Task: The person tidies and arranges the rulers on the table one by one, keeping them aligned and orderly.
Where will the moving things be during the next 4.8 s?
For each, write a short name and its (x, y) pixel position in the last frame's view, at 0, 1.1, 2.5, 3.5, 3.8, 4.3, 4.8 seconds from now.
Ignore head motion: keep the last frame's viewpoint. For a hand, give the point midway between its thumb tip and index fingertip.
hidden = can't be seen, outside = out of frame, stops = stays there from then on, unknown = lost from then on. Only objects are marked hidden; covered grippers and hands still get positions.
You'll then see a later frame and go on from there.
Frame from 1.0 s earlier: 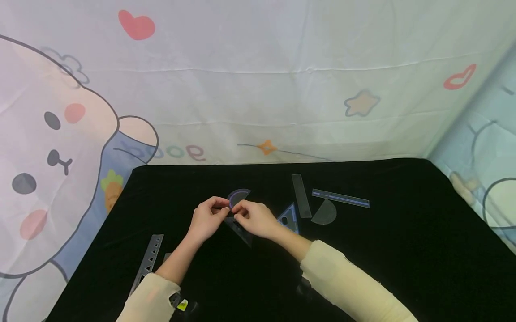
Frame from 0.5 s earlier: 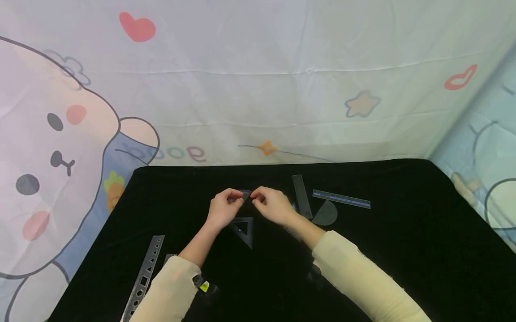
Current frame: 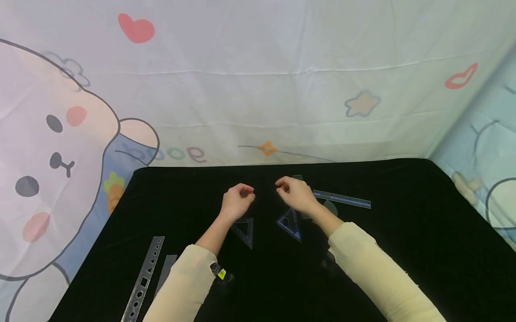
left hand: (252, 190) (267, 184) (288, 185) stops
right hand: (274, 186) (302, 180) (304, 187) (301, 187) (301, 186) (299, 185) (296, 187)

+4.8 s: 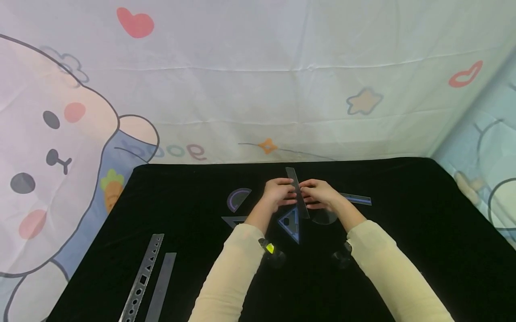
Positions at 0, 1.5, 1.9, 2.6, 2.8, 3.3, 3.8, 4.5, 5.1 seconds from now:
clear plastic ruler: (298, 193) (293, 200) (289, 204) (277, 211) (274, 214) (264, 218) (252, 224) (236, 237) (222, 247)
left hand: (290, 182) (287, 192) (282, 194) (271, 198) (267, 200) (259, 203) (248, 207) (233, 219) (220, 227)
right hand: (296, 186) (292, 194) (288, 198) (277, 206) (274, 207) (264, 211) (253, 218) (239, 230) (226, 240)

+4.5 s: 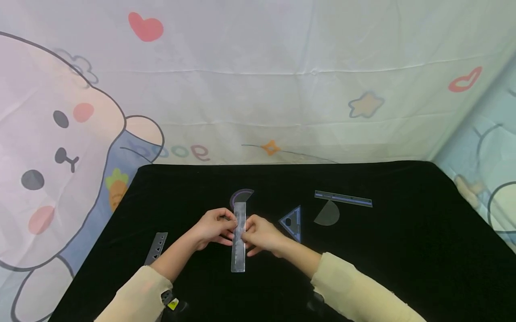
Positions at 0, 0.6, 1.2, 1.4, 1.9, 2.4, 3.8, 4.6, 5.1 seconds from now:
clear plastic ruler: (239, 236) (224, 246) (213, 254) (209, 259) (200, 271) (192, 279) (183, 287) stops
left hand: (236, 219) (223, 226) (213, 233) (210, 238) (201, 249) (195, 255) (188, 264) (187, 266) (186, 268)
right hand: (242, 230) (229, 239) (219, 246) (215, 251) (207, 263) (201, 269) (197, 273) (202, 270) (201, 270)

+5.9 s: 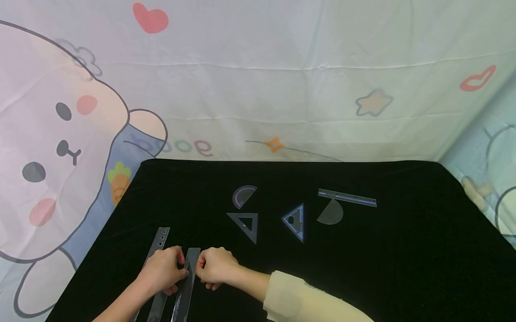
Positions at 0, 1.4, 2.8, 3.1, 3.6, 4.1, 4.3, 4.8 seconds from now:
left hand: (189, 263) (201, 230) (252, 200) (260, 200) (274, 198) (281, 194) (285, 193) (291, 189)
right hand: (201, 265) (212, 244) (257, 211) (269, 207) (290, 198) (314, 189) (323, 188) (341, 184)

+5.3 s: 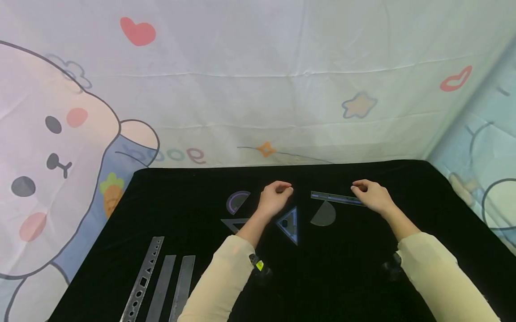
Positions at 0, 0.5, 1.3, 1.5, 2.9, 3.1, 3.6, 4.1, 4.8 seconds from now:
left hand: (288, 185) (296, 179) (298, 174) (299, 174) (306, 177) (306, 178) (307, 184) (307, 190) (305, 192)
right hand: (345, 184) (355, 182) (367, 181) (366, 183) (361, 187) (359, 187) (356, 187) (353, 187) (349, 188)

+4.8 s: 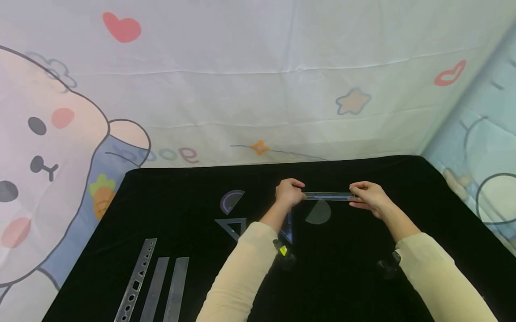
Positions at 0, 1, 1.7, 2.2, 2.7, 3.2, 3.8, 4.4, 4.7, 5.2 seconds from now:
ruler with blue stripe: (329, 197) (323, 197) (319, 200) (314, 202) (305, 205) (298, 207) (286, 212) (270, 215) (265, 220) (254, 229)
left hand: (300, 190) (298, 192) (296, 199) (292, 206) (285, 213) (283, 217) (276, 224) (261, 230) (256, 234) (247, 242)
right hand: (344, 185) (335, 189) (330, 191) (325, 189) (315, 187) (305, 185) (288, 183) (271, 188) (266, 191) (253, 200)

